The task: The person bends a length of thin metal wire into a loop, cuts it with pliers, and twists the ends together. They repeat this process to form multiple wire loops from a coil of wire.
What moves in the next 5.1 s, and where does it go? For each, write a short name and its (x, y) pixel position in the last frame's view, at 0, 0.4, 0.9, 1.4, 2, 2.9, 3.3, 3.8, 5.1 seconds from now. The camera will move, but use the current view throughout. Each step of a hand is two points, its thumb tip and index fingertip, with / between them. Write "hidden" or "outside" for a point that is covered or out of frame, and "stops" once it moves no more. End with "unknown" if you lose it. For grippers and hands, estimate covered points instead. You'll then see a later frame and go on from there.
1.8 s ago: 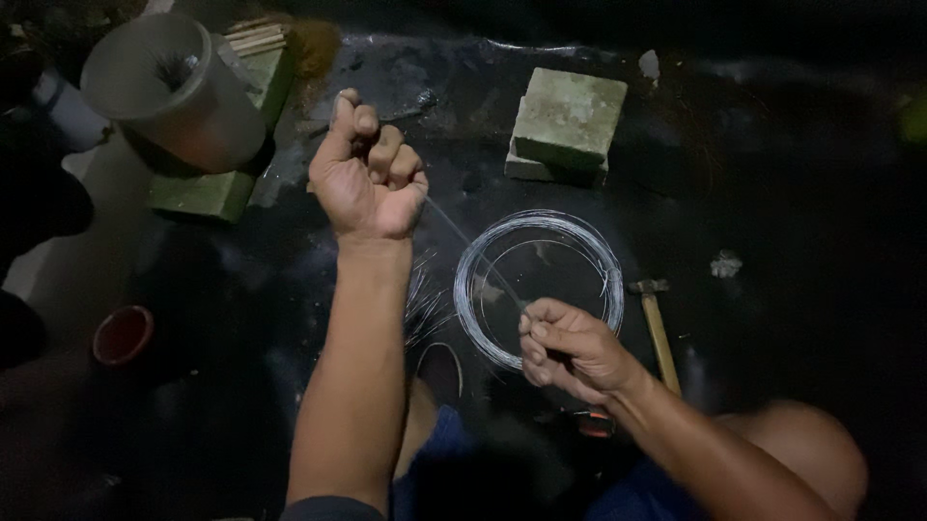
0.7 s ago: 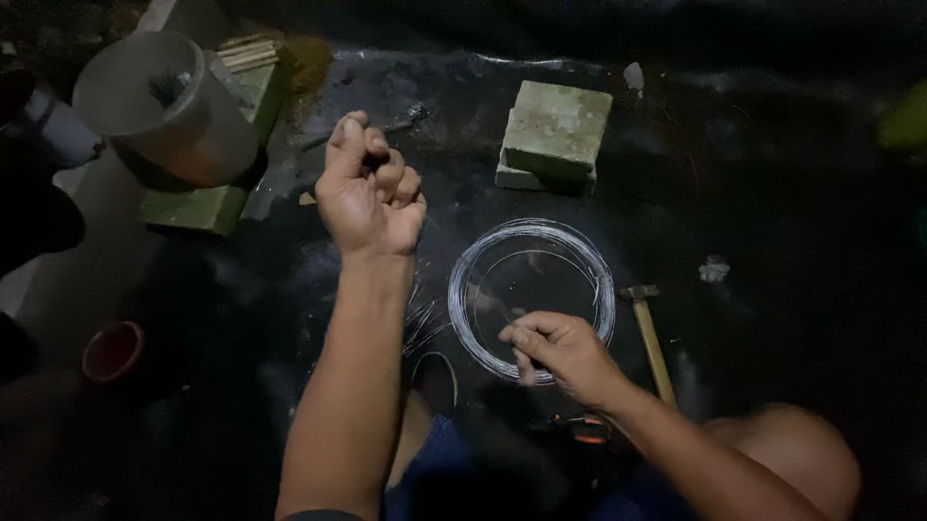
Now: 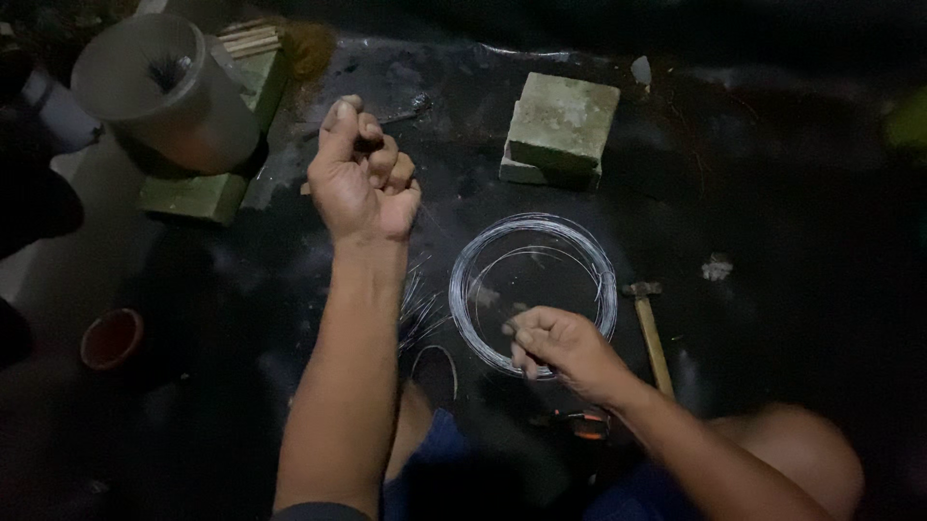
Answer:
bundle of thin wire strands: (446, 239) (446, 241) (552, 145) (534, 168) (539, 177) (504, 193) (484, 221) (501, 232) (492, 281)
left hand: (341, 105)/(354, 104) (345, 116)/(355, 111) (553, 245)/(566, 254) (575, 258)/(579, 265) (561, 233)/(568, 234) (503, 183)/(506, 179) (449, 153)/(455, 149) (433, 169)/(436, 189) (566, 299)/(568, 288)
right hand: (519, 329)/(507, 334) (519, 331)/(509, 339) (597, 250)/(584, 258) (593, 274)/(580, 284) (582, 278)/(569, 292) (551, 306)/(540, 314) (547, 318)/(539, 329) (566, 290)/(562, 303) (598, 298)/(592, 303)

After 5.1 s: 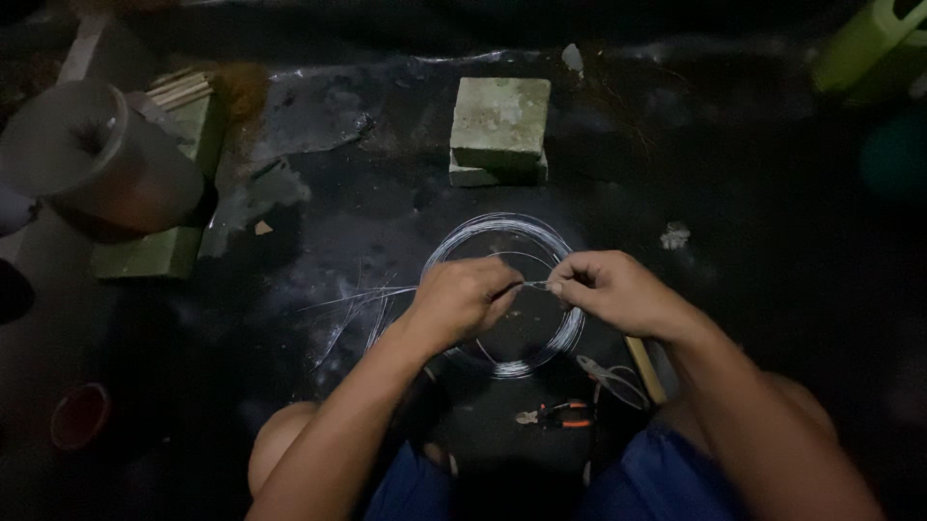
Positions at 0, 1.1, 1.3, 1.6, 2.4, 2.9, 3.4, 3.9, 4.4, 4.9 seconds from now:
bundle of thin wire strands: (442, 288) (501, 240) (551, 143) (504, 143) (471, 154) (451, 200) (445, 204) (488, 161) hidden hidden
short piece of thin wire: hidden hidden hidden hidden hidden hidden hidden (538, 263) (363, 209) (261, 298)
left hand: (518, 294)/(519, 282) (492, 250)/(490, 243) (505, 254)/(510, 257) (527, 271)/(534, 265) (535, 271)/(540, 269) (526, 261)/(526, 268) (525, 259)/(529, 266) (535, 268)/(540, 275) (346, 235)/(346, 228) (246, 288)/(242, 286)
right hand: (552, 287)/(548, 293) (571, 259)/(565, 258) (599, 226)/(593, 224) (569, 239)/(563, 238) (551, 245)/(548, 241) (537, 259)/(534, 253) (537, 260)/(536, 255) (562, 237)/(560, 232) (624, 191)/(625, 185) (610, 196)/(609, 190)

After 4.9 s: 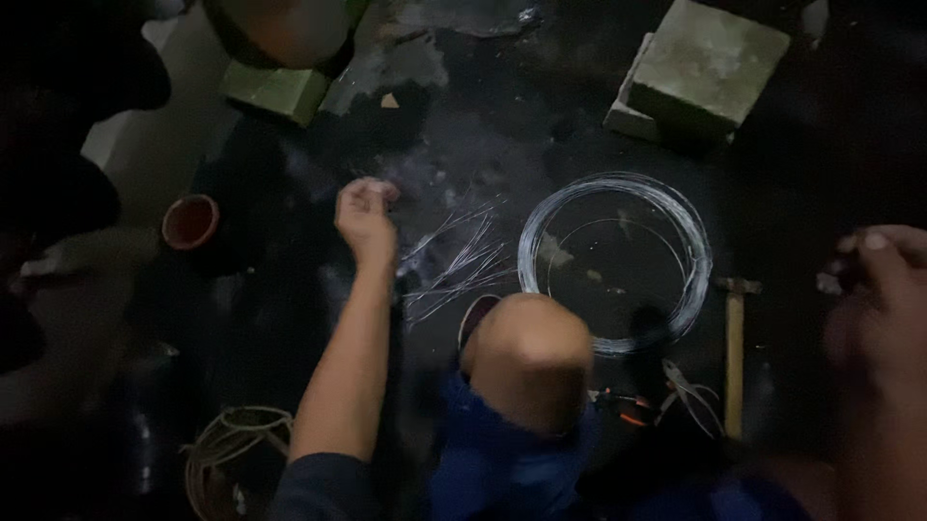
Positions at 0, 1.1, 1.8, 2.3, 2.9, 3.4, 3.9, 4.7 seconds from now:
bundle of thin wire strands: hidden (680, 230) (737, 259) (754, 249) (761, 248) (750, 254) (730, 261) (771, 326)
left hand: (377, 178)/(374, 174) (740, 292)/(774, 282) (744, 271)/(753, 259) (751, 244)/(748, 232) (739, 238)/(737, 245) (744, 246)/(757, 249) (733, 248)/(760, 237) (766, 323)/(760, 318)
right hand: (866, 246)/(868, 238) (758, 285)/(748, 283) (769, 282)/(758, 286) (785, 283)/(773, 276) (799, 269)/(784, 259) (745, 272)/(732, 264) (721, 275)/(711, 270) (806, 335)/(791, 328)

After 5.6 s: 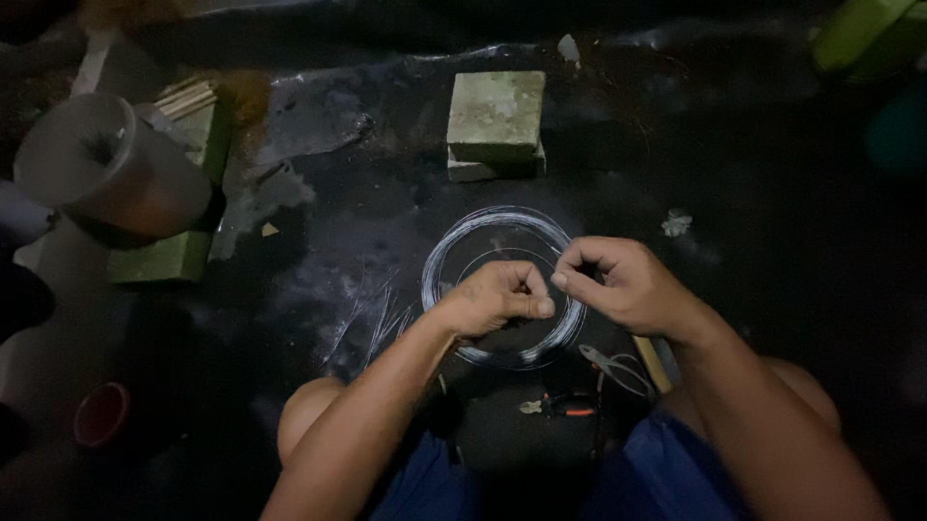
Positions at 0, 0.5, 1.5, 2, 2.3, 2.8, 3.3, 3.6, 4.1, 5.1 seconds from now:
bundle of thin wire strands: (543, 300) (535, 297) (531, 301) (530, 295) (531, 298) (531, 303) (526, 297) (501, 323) (494, 361) (496, 366)
left hand: (555, 307)/(540, 305) (547, 308)/(524, 303) (537, 305)/(524, 303) (531, 307)/(523, 306) (532, 310)/(524, 308) (532, 311)/(524, 312) (527, 299)/(526, 293) (517, 306)/(519, 306) (527, 321)/(529, 321) (534, 310)/(532, 311)
right hand: (556, 281)/(557, 287) (544, 275)/(545, 282) (541, 281)/(545, 289) (547, 276)/(548, 284) (546, 279)/(546, 288) (538, 291)/(543, 300) (540, 283)/(542, 296) (548, 301)/(536, 269) (543, 314)/(540, 305) (548, 298)/(553, 311)

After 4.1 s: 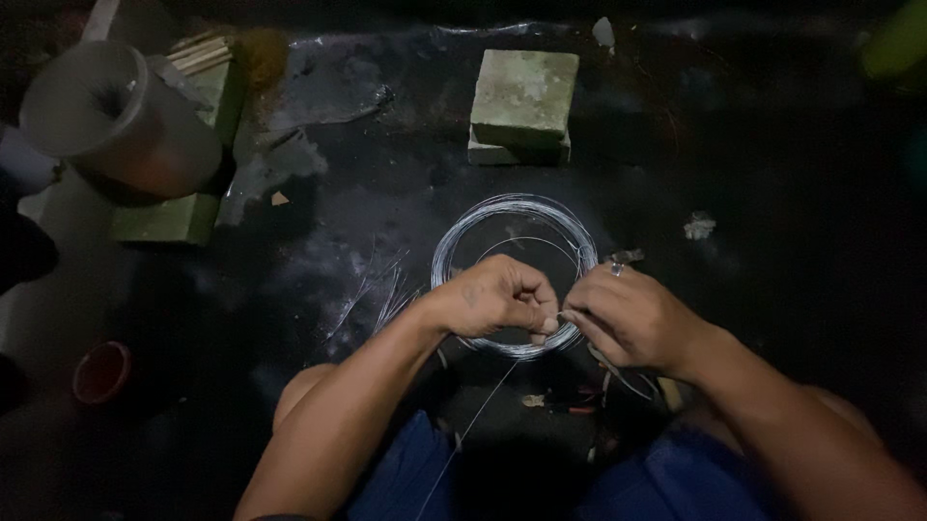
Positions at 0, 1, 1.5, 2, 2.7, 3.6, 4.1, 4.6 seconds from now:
bundle of thin wire strands: (514, 363) (513, 367) (512, 362) (521, 367) (537, 280) (526, 254) (515, 247) (535, 249)
left hand: (552, 326)/(553, 325) (559, 313)/(555, 314) (549, 309)/(548, 310) (561, 320)/(561, 320) (555, 272)/(552, 273) (520, 228)/(528, 230) (487, 210)/(494, 208) (503, 228)/(519, 220)
right hand: (569, 319)/(567, 310) (573, 301)/(576, 314) (579, 282)/(575, 282) (578, 312)/(574, 311) (579, 271)/(571, 272) (526, 267)/(515, 261) (534, 263)/(520, 272) (556, 270)/(542, 282)

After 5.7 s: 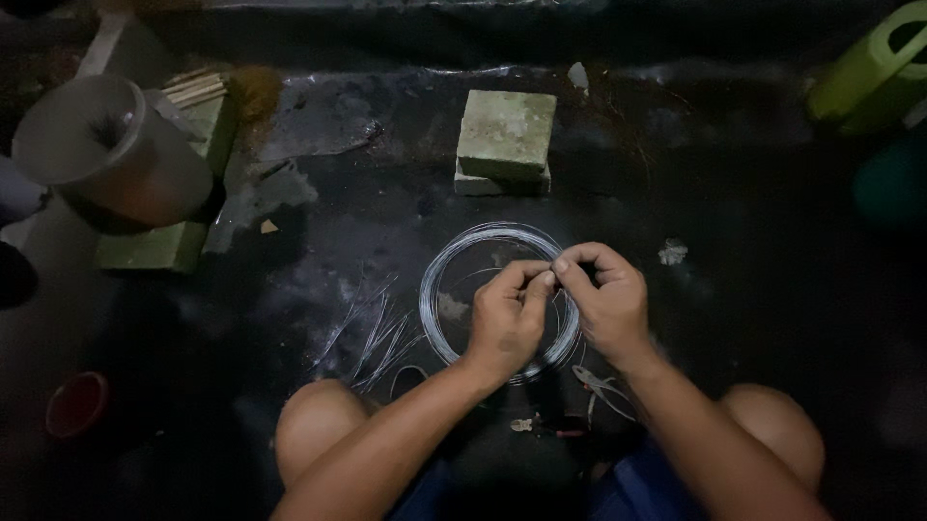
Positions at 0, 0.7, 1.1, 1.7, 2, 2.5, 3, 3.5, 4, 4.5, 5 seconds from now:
bundle of thin wire strands: (553, 275) (549, 280) (545, 281) (542, 276) (533, 277) (532, 277) (540, 272) (542, 271) (538, 277) (559, 287) (554, 287)
left hand: (549, 274)/(553, 267) (542, 279)/(544, 275) (540, 280)/(540, 279) (538, 274)/(536, 275) (525, 268)/(532, 274) (525, 269)/(535, 276) (534, 273)/(538, 272) (532, 268)/(535, 274) (532, 270)/(536, 277) (552, 290)/(564, 299) (542, 284)/(548, 294)
right hand: (560, 264)/(554, 262) (554, 273)/(552, 269) (550, 275)/(548, 276) (544, 273)/(542, 273) (538, 280)/(537, 276) (538, 279)/(537, 277) (548, 269)/(549, 270) (557, 268)/(547, 268) (549, 271)/(538, 275) (580, 262)/(569, 273) (582, 258)/(572, 272)

